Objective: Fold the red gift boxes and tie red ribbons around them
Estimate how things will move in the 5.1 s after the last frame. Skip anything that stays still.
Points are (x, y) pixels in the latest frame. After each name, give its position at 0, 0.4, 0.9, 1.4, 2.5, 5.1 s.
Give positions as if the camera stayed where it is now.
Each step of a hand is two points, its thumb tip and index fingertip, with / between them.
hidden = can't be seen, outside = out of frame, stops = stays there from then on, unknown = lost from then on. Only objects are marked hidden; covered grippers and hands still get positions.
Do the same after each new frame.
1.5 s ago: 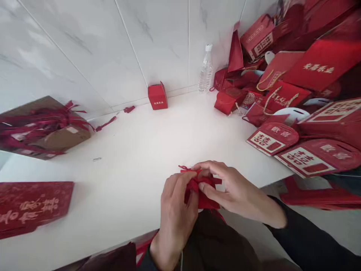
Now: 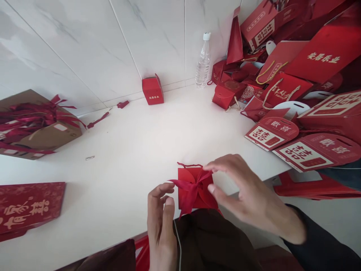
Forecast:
red satin ribbon bow: (193, 187) (197, 190) (198, 187) (193, 197) (195, 191) hidden
left hand: (167, 196)/(170, 188) (176, 183)/(178, 184) (175, 186)/(175, 175) (190, 210)/(191, 202) (183, 206)/(187, 204) unknown
right hand: (211, 184)/(203, 170) (207, 197)/(202, 199) (214, 175)/(203, 164) (204, 195)/(197, 195) (208, 172)/(207, 177) unknown

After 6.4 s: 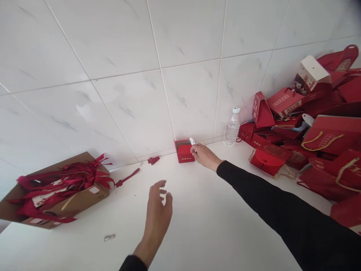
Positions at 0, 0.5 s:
small red gift box: (185, 151) (199, 179)
left hand: (169, 191)/(166, 183) (189, 177)/(175, 161)
right hand: (188, 154)/(189, 151) (215, 187)/(209, 192)

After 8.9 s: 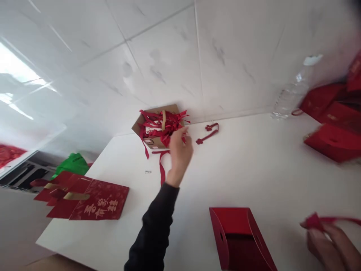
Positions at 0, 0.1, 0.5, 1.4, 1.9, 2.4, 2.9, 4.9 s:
small red gift box: (240, 239) (240, 239) (247, 243) (244, 253) (238, 247) (233, 249) (235, 253) (239, 239)
long red satin ribbon: hidden outside outside outside outside outside outside (264, 245)
left hand: (187, 135)/(190, 128) (182, 143)/(184, 137) (229, 237)/(236, 233) (236, 230)/(240, 237) (220, 244)/(203, 211) (214, 245)/(206, 220) (218, 252)/(208, 223) unknown

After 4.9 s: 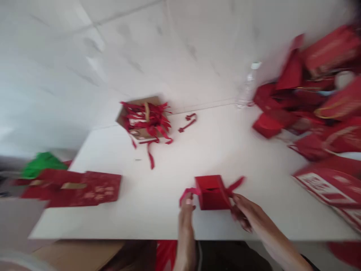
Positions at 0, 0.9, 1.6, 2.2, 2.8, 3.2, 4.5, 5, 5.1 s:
small red gift box: (212, 193) (210, 182) (214, 182) (215, 181) (214, 182) (214, 180) (220, 185) stops
long red satin ribbon: (226, 193) (221, 175) (214, 182) (215, 183) (202, 182) (201, 180) (201, 178) (219, 185) (205, 184)
right hand: (236, 197)/(236, 213) (220, 174)/(220, 181) (230, 171)/(236, 192) (232, 177)/(242, 194) (230, 179)/(239, 193) (230, 174)/(230, 187) (222, 162)/(209, 156) (227, 181)/(230, 191) (227, 175)/(221, 177)

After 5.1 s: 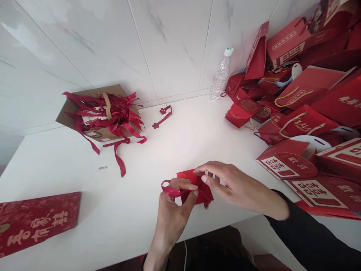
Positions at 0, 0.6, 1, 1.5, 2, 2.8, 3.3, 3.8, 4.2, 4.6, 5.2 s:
small red gift box: (195, 187) (197, 188) (196, 188) (205, 190) (202, 185) (206, 192) (209, 195) (209, 193) (212, 196) stops
long red satin ribbon: (179, 191) (177, 198) (176, 198) (199, 190) (199, 184) (205, 185) (205, 183) (201, 181) (204, 179) (205, 180) (212, 190)
left hand: (194, 189)/(197, 189) (189, 185)/(193, 185) (191, 186)/(194, 186) (189, 194)/(190, 196) (185, 190)/(187, 191) (186, 188)/(187, 190) (199, 183)/(196, 184) (195, 180)/(196, 173) (202, 182)/(192, 170) (201, 181)/(205, 192) (210, 181)/(212, 190)
right hand: (202, 177)/(196, 180) (197, 181)/(198, 185) (200, 187)/(200, 184) (214, 177)/(227, 184) (221, 174)/(225, 178) (221, 180)/(216, 177) (223, 180)/(217, 181) (218, 179)/(215, 182) (215, 182)/(206, 169) (214, 181)/(207, 173) (214, 179)/(205, 171)

